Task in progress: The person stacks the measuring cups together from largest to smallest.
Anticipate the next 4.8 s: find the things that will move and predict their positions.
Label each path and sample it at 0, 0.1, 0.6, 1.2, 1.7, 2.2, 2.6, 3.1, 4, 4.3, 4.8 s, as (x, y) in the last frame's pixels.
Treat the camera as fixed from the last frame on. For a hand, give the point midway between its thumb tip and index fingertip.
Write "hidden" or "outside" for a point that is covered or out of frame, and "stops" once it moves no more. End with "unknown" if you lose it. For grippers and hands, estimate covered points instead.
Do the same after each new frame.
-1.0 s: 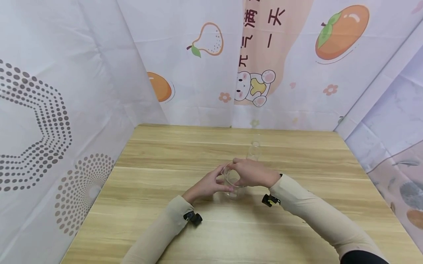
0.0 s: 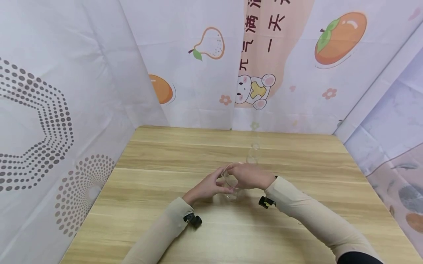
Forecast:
right hand: (229, 183) (229, 184) (228, 179) (231, 175) (234, 169) (236, 166) (238, 159) (242, 155) (246, 150) stops

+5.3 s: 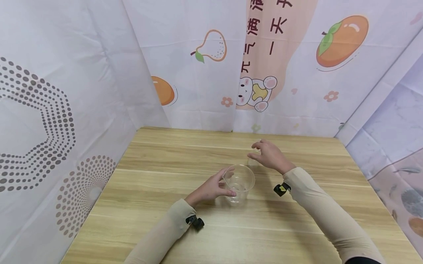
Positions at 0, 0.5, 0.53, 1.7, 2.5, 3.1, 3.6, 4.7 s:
right hand: (250, 152) (251, 153) (251, 153) (254, 156) stops

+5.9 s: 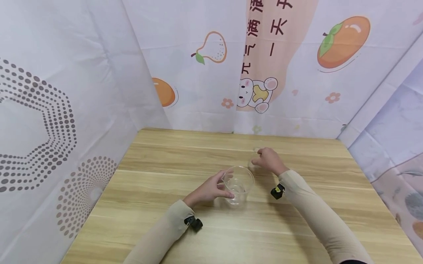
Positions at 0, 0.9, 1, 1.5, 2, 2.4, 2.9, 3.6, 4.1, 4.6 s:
small clear measuring cup: (253, 164) (253, 162) (253, 162) (253, 161) (253, 159) (253, 158) (252, 157) (251, 155) stops
right hand: (255, 159) (255, 158) (255, 158) (254, 157) (254, 156) (254, 155) (254, 153) (252, 152) stops

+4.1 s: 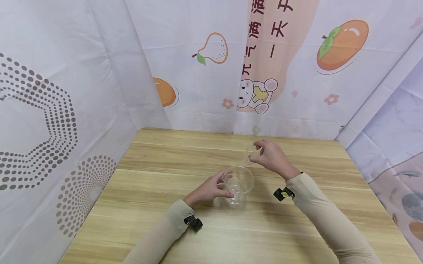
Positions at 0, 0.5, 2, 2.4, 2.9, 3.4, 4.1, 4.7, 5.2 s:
small clear measuring cup: (250, 155) (248, 156) (243, 162) (241, 164) (239, 168) (237, 175) (235, 182) stops
right hand: (252, 151) (250, 152) (244, 159) (242, 162) (240, 167) (237, 174) (234, 180) stops

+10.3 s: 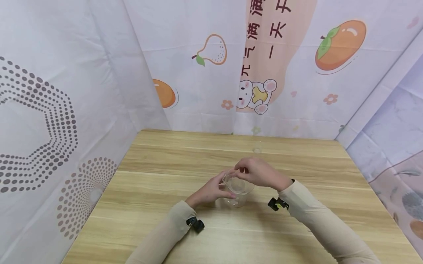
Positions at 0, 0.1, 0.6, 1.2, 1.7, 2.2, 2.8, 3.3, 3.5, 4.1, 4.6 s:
right hand: (233, 176) (233, 175) (236, 170) (238, 166) (240, 163) (241, 161) (245, 156) (246, 153) (247, 151) (250, 150) (251, 148)

